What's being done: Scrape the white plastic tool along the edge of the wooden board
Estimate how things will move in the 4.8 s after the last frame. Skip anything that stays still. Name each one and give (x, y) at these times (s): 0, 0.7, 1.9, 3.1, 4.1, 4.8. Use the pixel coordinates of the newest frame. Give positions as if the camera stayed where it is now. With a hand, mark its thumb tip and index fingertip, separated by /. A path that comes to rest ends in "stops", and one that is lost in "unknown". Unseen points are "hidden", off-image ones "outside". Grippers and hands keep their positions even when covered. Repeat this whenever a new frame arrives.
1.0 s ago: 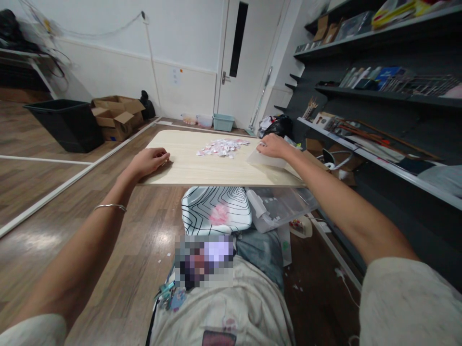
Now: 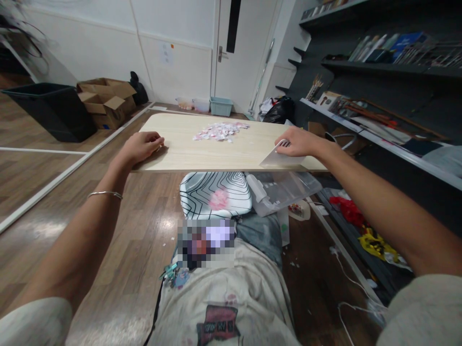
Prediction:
translucent white plastic scraper: (281, 155) (298, 152) (289, 150) (287, 153) (286, 150) (279, 141)
right hand: (275, 152)/(282, 154) (293, 142)/(293, 143) (283, 142)/(278, 138) (287, 152)/(284, 155) (277, 145)/(292, 158) (265, 131)/(280, 141)

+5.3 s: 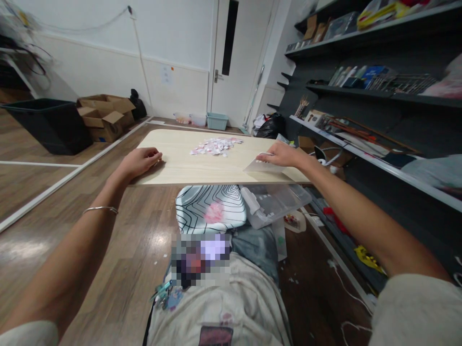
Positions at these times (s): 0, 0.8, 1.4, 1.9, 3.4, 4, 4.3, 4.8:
translucent white plastic scraper: (264, 164) (277, 168) (272, 160) (269, 160) (266, 165) (268, 163) stops
right hand: (249, 159)/(266, 164) (259, 166)/(276, 167) (258, 150)/(279, 155) (254, 153)/(273, 159) (256, 168)/(265, 167) (259, 168)/(269, 164) stops

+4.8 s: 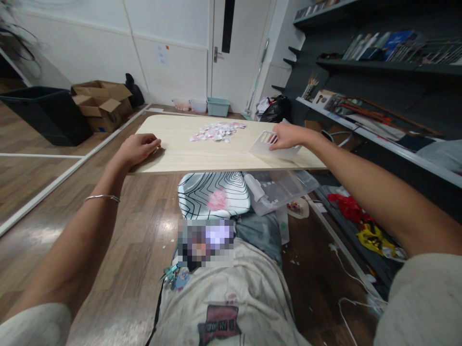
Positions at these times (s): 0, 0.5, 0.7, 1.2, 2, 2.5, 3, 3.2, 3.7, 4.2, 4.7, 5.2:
right hand: (264, 154)/(271, 147) (265, 153)/(271, 147) (267, 153)/(272, 149) (259, 150)/(268, 145) (259, 145)/(272, 145) (261, 143)/(268, 144) (262, 141)/(267, 141) (262, 141)/(266, 140) (262, 140)/(265, 139) (263, 140)/(267, 140) (264, 138)/(266, 138) (264, 137)/(267, 136)

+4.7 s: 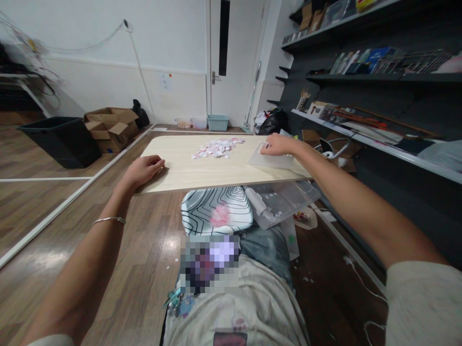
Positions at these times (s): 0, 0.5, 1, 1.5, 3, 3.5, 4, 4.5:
translucent white plastic scraper: (271, 157) (270, 156) (252, 151) (251, 160) (270, 158) (278, 157) stops
left hand: (167, 163)/(161, 170) (167, 162)/(162, 170) (167, 162)/(162, 170) (167, 162)/(162, 170) (164, 162)/(162, 169) (164, 162)/(161, 170) (166, 161)/(161, 168) (165, 151)/(162, 153)
right hand: (261, 152)/(264, 151) (262, 151)/(265, 149) (242, 145)/(247, 146) (249, 154)/(256, 159) (258, 153)/(264, 152) (269, 151)/(274, 151) stops

